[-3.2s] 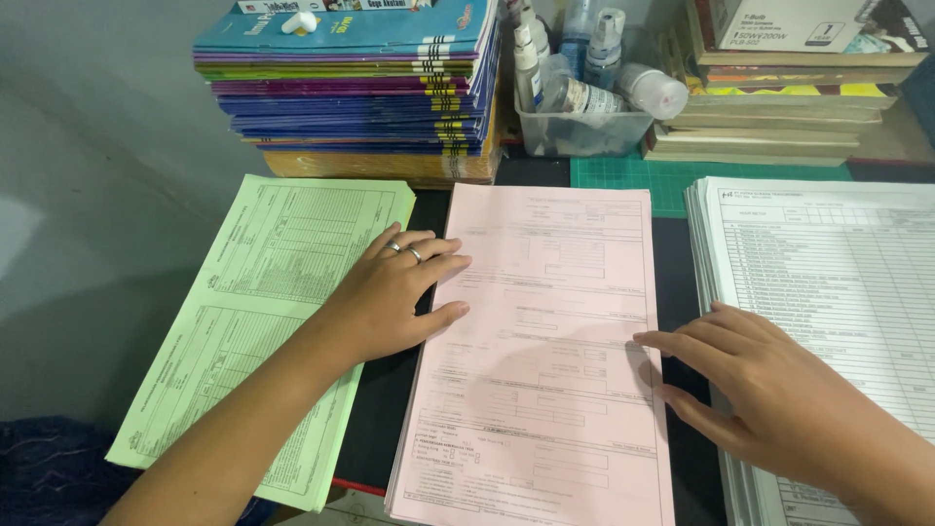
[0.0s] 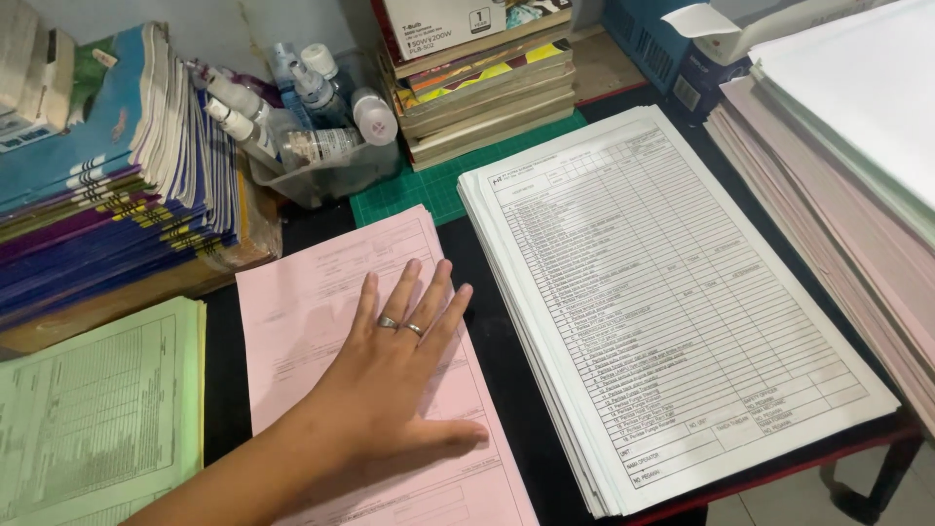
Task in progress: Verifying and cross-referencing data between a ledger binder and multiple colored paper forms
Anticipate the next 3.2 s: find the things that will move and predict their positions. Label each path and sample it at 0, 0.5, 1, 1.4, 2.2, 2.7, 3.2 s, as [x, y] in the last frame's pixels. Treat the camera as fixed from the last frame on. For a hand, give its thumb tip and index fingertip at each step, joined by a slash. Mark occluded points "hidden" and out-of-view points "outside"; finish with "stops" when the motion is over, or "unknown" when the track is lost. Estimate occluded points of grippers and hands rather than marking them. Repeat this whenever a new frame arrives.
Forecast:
blank white sheet: [874, 91] [863, 173] [857, 222] [691, 291] [654, 315] [653, 309] [643, 303]
left hand: [489, 436]/[478, 296] [481, 447]/[458, 311] [519, 351]/[527, 254] [551, 289]/[565, 284] [532, 308]/[538, 288] [504, 313]/[491, 174] [505, 294]/[473, 150]

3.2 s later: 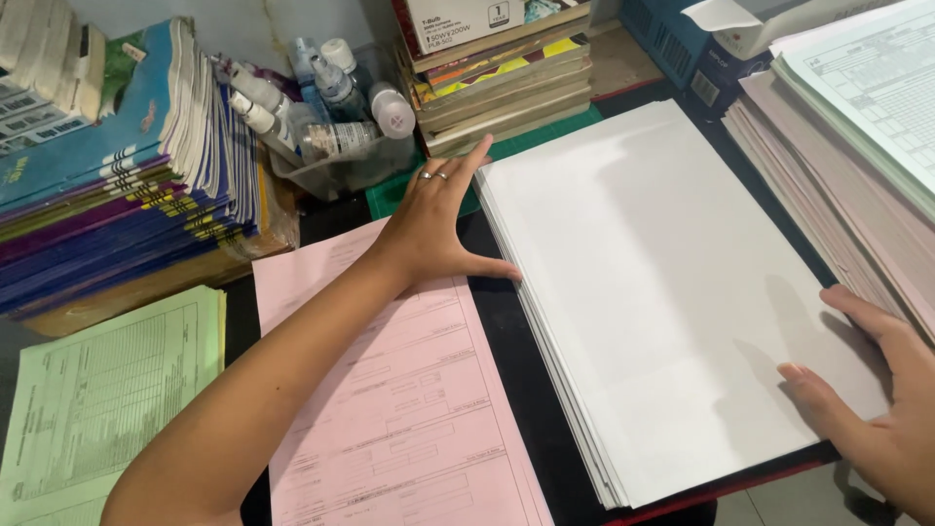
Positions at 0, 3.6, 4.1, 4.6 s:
blank white sheet: [654, 289] [581, 194] stops
pale blue grid form: [879, 88] hidden [707, 335] [720, 355]
left hand: [517, 278]/[488, 135] [515, 353]/[529, 305] [507, 303]/[528, 265] [574, 274]/[589, 232]

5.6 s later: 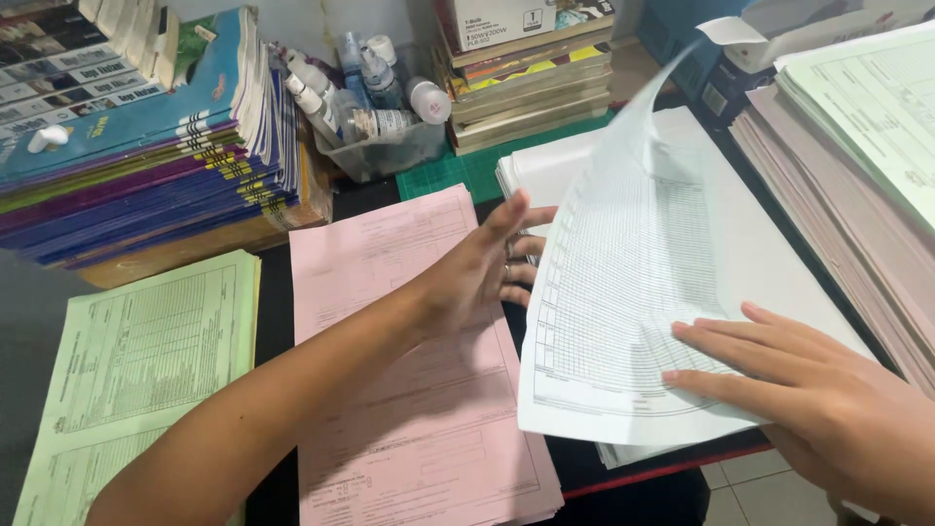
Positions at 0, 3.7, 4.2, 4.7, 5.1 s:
pale blue grid form: [637, 285] [660, 258] [603, 253] stops
left hand: [518, 198]/[565, 214] [533, 278]/[537, 143] [367, 348]/[342, 238] [341, 335]/[294, 259] [341, 333]/[302, 268]

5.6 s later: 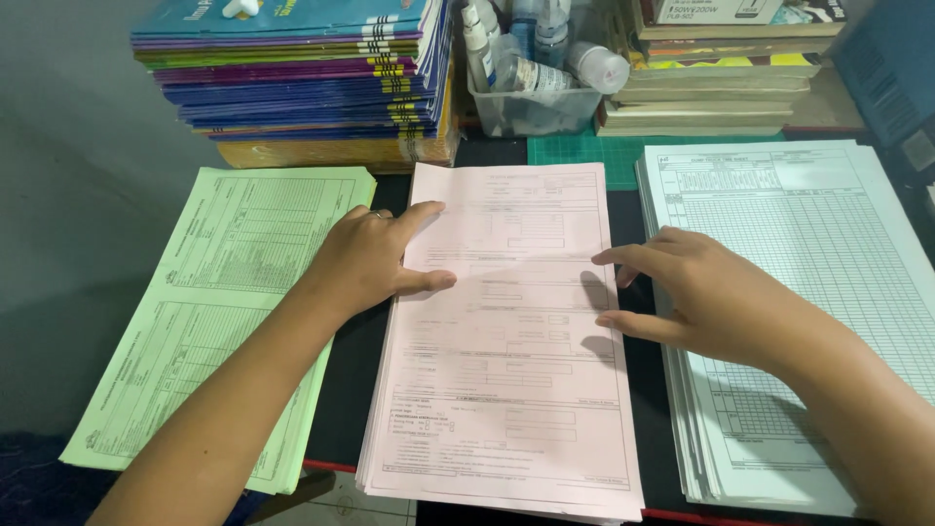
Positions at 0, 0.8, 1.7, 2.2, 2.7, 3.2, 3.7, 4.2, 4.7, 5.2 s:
right hand: [609, 328]/[602, 261] [620, 327]/[609, 267] [621, 329]/[606, 270] [621, 332]/[607, 271] [609, 338]/[600, 276] [604, 339]/[598, 276] [606, 346]/[599, 282] [606, 346]/[594, 286] stops

